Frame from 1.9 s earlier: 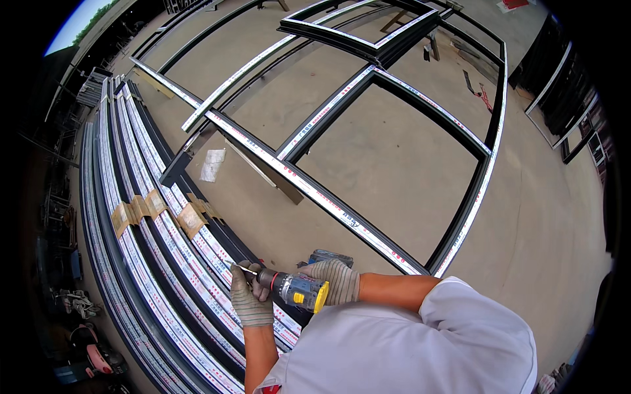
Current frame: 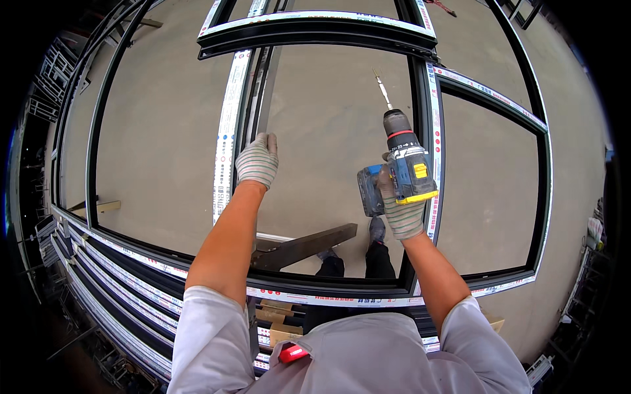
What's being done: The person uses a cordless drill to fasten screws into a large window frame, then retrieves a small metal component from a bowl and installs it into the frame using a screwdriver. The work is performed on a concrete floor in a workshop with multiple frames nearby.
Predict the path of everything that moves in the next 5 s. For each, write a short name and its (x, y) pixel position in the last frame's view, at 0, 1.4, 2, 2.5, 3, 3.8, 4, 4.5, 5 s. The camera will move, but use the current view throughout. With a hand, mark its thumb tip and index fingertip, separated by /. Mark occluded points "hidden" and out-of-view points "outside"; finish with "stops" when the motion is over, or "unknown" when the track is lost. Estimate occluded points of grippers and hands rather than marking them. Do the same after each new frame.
blue and yellow cordless drill: (406, 169) (407, 119) (407, 123) (405, 120) (383, 148) (388, 216) (389, 217) (389, 222) (386, 222)
brass screw: (375, 74) (401, 53) (400, 53) (401, 52) hidden hidden hidden hidden hidden
left hand: (272, 136)/(266, 146) (260, 120)/(258, 128) (257, 123)/(257, 131) (259, 123)/(258, 132) (259, 122)/(257, 129) (312, 146)/(318, 132) (314, 149)/(316, 132) (314, 144)/(316, 130) (322, 144)/(320, 130)
right hand: (378, 171)/(383, 161) (382, 111)/(387, 113) (382, 113)/(385, 116) (383, 109)/(388, 110) (364, 149)/(370, 140) (370, 222)/(365, 213) (370, 224)/(367, 213) (370, 227)/(367, 216) (366, 231)/(367, 215)

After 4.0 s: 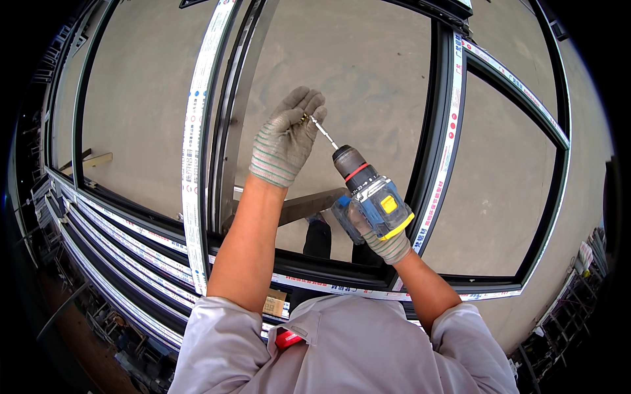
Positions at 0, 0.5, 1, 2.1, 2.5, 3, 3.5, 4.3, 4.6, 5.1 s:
blue and yellow cordless drill: (377, 203) (376, 209) (373, 206) (373, 205) (394, 153) (418, 88) (418, 84) (410, 84) stops
brass screw: (307, 116) (304, 117) (307, 124) (310, 103) (368, 42) (417, 8) stops
handful of brass screws: (303, 119) (301, 120) hidden (317, 126) hidden hidden hidden hidden hidden hidden
left hand: (298, 112)/(304, 90) (299, 105)/(304, 88) (309, 107)/(310, 88) (295, 102)/(314, 103) (285, 152)/(290, 178) (263, 248)/(261, 261) (264, 241)/(264, 253) (268, 242)/(267, 254) (266, 244)/(265, 257) (266, 244)/(263, 258)
right hand: (353, 209)/(353, 192) (352, 213)/(353, 195) (348, 213)/(353, 194) (349, 205)/(346, 187) (362, 149)/(374, 137) (384, 80)/(397, 79) (387, 74)/(401, 75) (381, 72)/(392, 70) stops

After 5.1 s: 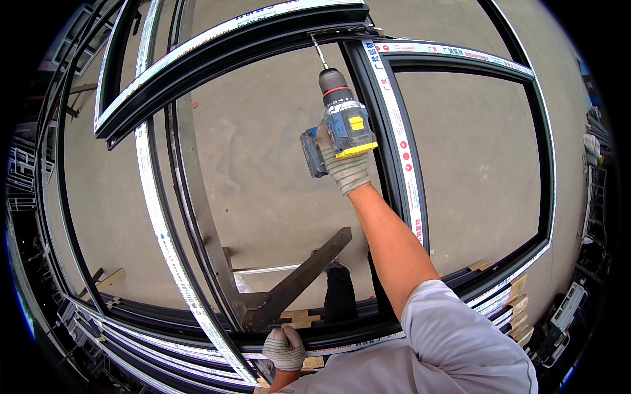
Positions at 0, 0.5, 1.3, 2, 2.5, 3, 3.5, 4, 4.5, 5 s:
blue and yellow cordless drill: (346, 125) (343, 115) (303, 235) (512, 315) (525, 332) (500, 306) (492, 312) (501, 304) (541, 254) (550, 209)
left hand: (285, 327)/(288, 340) (285, 328)/(289, 338) (279, 322)/(284, 332) (274, 310)/(277, 314) (330, 297)/(325, 301) (463, 278)/(448, 268) (501, 247)/(487, 234) (507, 234)/(502, 226) (515, 246)/(503, 235) (535, 210)/(525, 221)
right hand: (314, 128)/(324, 120) (311, 121)/(323, 109) (288, 259)/(290, 241) (488, 321)/(487, 305) (516, 329)/(518, 319) (494, 310)/(496, 306) (488, 311)/(490, 310) (500, 300)/(498, 299) (539, 255)/(536, 257) (547, 214)/(547, 212)

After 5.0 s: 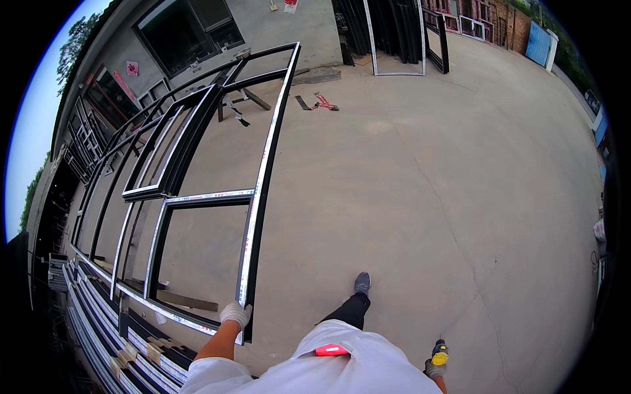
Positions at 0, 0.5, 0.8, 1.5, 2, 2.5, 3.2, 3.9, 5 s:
blue and yellow cordless drill: (440, 353) (452, 295) (454, 256) (426, 130) (418, 116) (395, 80) (376, 66) (359, 55) (344, 40)
left hand: (251, 305)/(240, 309) (336, 205)/(332, 210) (343, 194)/(341, 202) (328, 162)/(331, 169) (319, 96)/(322, 100) (320, 90)/(324, 93) (303, 56)/(307, 58) (292, 53)/(295, 53) (235, 55)/(238, 58)
right hand: (428, 358)/(433, 357) (437, 300)/(441, 300) (442, 263)/(446, 264) (421, 132)/(426, 134) (407, 117)/(411, 119) (393, 83)/(396, 83) (368, 68)/(370, 68) (357, 58)/(359, 58) (341, 45)/(339, 44)

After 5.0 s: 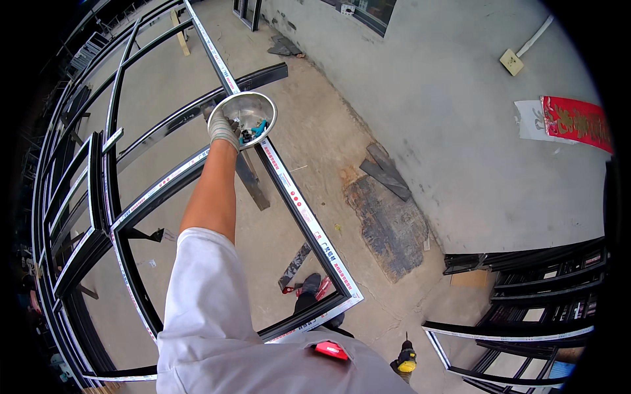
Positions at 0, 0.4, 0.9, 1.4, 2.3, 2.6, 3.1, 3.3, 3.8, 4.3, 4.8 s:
blue and yellow cordless drill: (406, 361) (409, 344) (420, 325) (442, 304) (430, 276) (411, 253) (355, 282) (341, 299) (333, 312) (341, 307) (344, 306)
left hand: (216, 104)/(227, 111) (212, 102)/(225, 106) (233, 205)/(248, 203) (307, 282)/(305, 281) (318, 278)/(318, 279) (290, 289)/(294, 290) (281, 296)/(286, 294) (281, 300)/(287, 298) (296, 305)/(310, 307) (311, 306)/(316, 314) (319, 310)/(326, 324)
right hand: (396, 352)/(402, 345) (396, 349)/(403, 339) (407, 334)/(411, 327) (433, 312)/(436, 309) (417, 289)/(424, 279) (398, 268)/(405, 254) (356, 288)/(351, 274) (350, 298)/(340, 282) (337, 301)/(330, 295) (339, 297)/(330, 298) (341, 296)/(336, 296)

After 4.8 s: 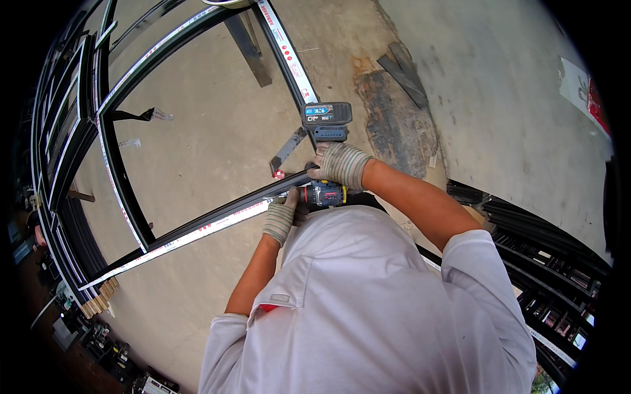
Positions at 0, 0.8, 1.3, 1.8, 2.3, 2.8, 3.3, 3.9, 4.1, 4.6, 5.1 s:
blue and yellow cordless drill: (324, 187) (324, 175) (322, 164) (311, 162) (306, 164) (315, 189) (320, 198) (326, 156) (322, 165) stops
teal T-handle screwdriver: outside outside outside outside outside outside outside outside outside outside (243, 1)
left hand: (295, 186)/(302, 206) (292, 185)/(301, 201) (287, 182)/(301, 194) (274, 180)/(286, 183) (263, 181)/(282, 185) (271, 201)/(285, 202) (272, 227)/(289, 220) (264, 182)/(264, 189) (250, 111)/(247, 116) (213, 18)/(212, 21) (219, 3)/(215, 4)
right hand: (323, 173)/(317, 173) (345, 172)/(335, 160) (427, 195)/(427, 194) (433, 187)/(432, 184) (443, 199)/(442, 197) (447, 150)/(445, 149) (405, 51)/(402, 50) outside outside outside/(260, 2) (259, 3)/(258, 7)

